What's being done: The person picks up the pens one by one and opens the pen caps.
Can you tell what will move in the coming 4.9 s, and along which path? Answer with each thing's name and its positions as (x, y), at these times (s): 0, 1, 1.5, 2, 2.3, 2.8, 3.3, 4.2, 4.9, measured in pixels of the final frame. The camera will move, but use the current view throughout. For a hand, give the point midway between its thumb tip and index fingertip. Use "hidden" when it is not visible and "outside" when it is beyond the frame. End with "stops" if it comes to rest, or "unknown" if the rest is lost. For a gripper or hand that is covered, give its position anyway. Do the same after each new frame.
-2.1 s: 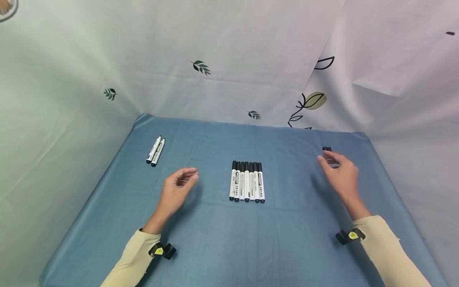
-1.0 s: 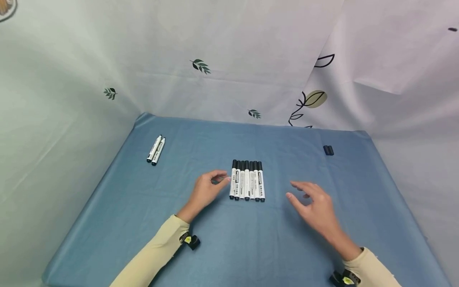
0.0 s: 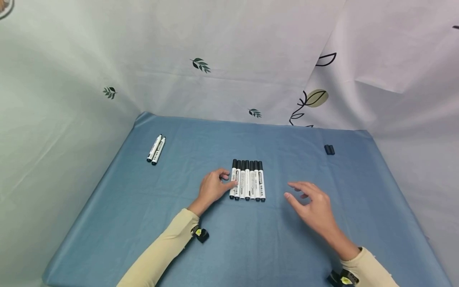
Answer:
white marker pen: (233, 181) (230, 180) (228, 174) (230, 182) (231, 187) (234, 197) (234, 201) (236, 205) (236, 206)
black pen cap: (235, 163) (235, 162) (239, 159) (249, 170) (252, 179) (258, 193) (258, 199) (259, 200) (259, 202)
left hand: (231, 179) (226, 179) (224, 176) (228, 184) (229, 190) (232, 200) (232, 204) (236, 208) (235, 209)
right hand: (285, 192) (280, 195) (279, 194) (286, 184) (285, 176) (262, 188) (252, 202) (253, 204) (252, 207)

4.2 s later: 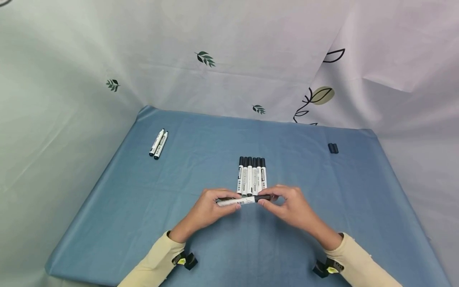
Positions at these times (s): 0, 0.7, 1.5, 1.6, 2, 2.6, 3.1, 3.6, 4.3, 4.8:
white marker pen: (239, 202) (238, 203) (240, 204) (240, 205) (240, 207) (240, 209) (238, 209) (237, 206) (215, 176) (185, 147)
black pen cap: (263, 198) (262, 200) (264, 202) (264, 202) (262, 205) (263, 207) (267, 207) (273, 201) (282, 192) (285, 190)
left hand: (238, 205) (238, 206) (239, 207) (239, 208) (238, 211) (238, 214) (236, 213) (233, 209) (210, 179) (179, 149)
right hand: (256, 202) (255, 204) (257, 206) (257, 207) (256, 209) (256, 212) (261, 212) (267, 205) (275, 196) (279, 195)

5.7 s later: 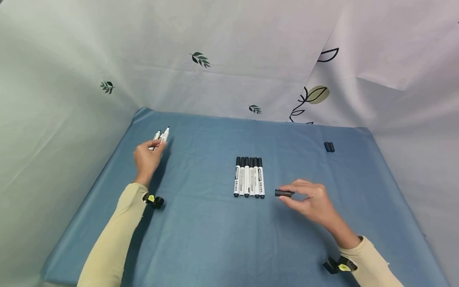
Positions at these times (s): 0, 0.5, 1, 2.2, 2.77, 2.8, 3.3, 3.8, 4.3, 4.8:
white marker pen: (163, 140) (161, 144) (161, 145) (163, 145) (164, 149) stops
black pen cap: (283, 193) (285, 194) (285, 195) (286, 191) (299, 172) (300, 170) (321, 148) (342, 140) (342, 141) (338, 144)
left hand: (157, 142) (155, 145) (154, 146) (152, 148) (156, 138) (156, 138) (183, 156) (195, 171) (199, 174) (198, 175)
right hand: (278, 198) (279, 199) (279, 200) (281, 195) (296, 173) (298, 171) (319, 148) (342, 139) (344, 140) (341, 144)

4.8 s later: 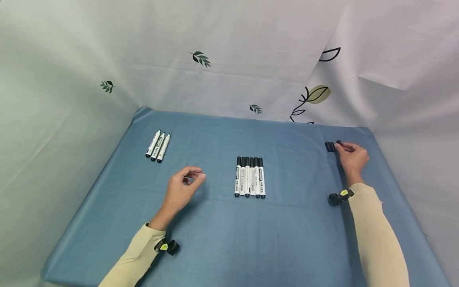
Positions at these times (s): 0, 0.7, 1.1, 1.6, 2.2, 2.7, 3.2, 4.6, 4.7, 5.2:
white marker pen: (237, 179) (237, 179) (237, 179) (237, 179) (237, 179) (237, 179) (238, 180) (231, 170) (233, 171) (238, 180)
black pen cap: (239, 161) (239, 161) (239, 161) (239, 161) (239, 161) (239, 161) (239, 161) (240, 150) (243, 151) (257, 168)
left hand: (199, 175) (200, 174) (207, 171) (218, 169) (229, 171) (236, 174) (237, 176) (227, 169) (229, 170) (235, 182)
right hand: (342, 144) (341, 145) (344, 143) (328, 147) (302, 163) (288, 179) (285, 182) (281, 182) (281, 182) (285, 175)

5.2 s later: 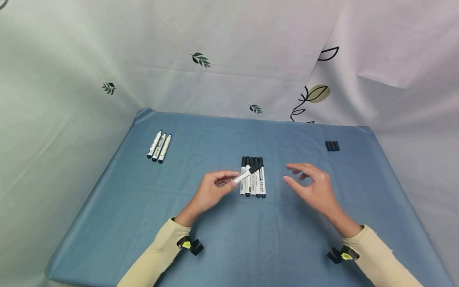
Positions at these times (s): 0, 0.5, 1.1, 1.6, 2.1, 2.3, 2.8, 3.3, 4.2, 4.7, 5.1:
white marker pen: (237, 179) (240, 191) (239, 197) (239, 198) (240, 200) (240, 201) (241, 203) (242, 204) stops
black pen cap: (256, 167) (264, 187) (264, 194) (263, 195) (264, 197) (264, 199) (266, 201) stops
left hand: (235, 181) (239, 194) (238, 200) (240, 204) (241, 204) (242, 205) (242, 207) stops
right hand: (284, 174) (269, 181) (256, 198) (255, 199) (257, 203) (257, 204) (258, 206) (258, 207) stops

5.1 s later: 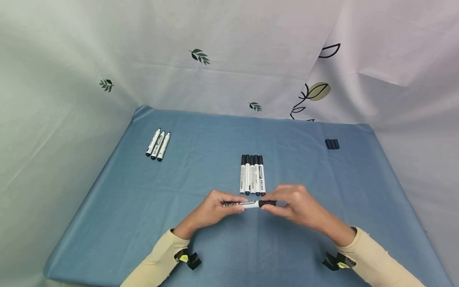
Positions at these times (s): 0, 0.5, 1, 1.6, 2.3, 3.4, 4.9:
white marker pen: (244, 205) (244, 205) (243, 206) (242, 204) (236, 194) (190, 154) (170, 143)
black pen cap: (268, 203) (268, 204) (267, 205) (274, 198) (288, 180) (298, 173) (293, 180)
left hand: (243, 208) (243, 209) (243, 210) (237, 206) (232, 197) (186, 155) (164, 144)
right hand: (260, 209) (260, 209) (259, 210) (267, 204) (280, 182) (294, 177) (290, 183)

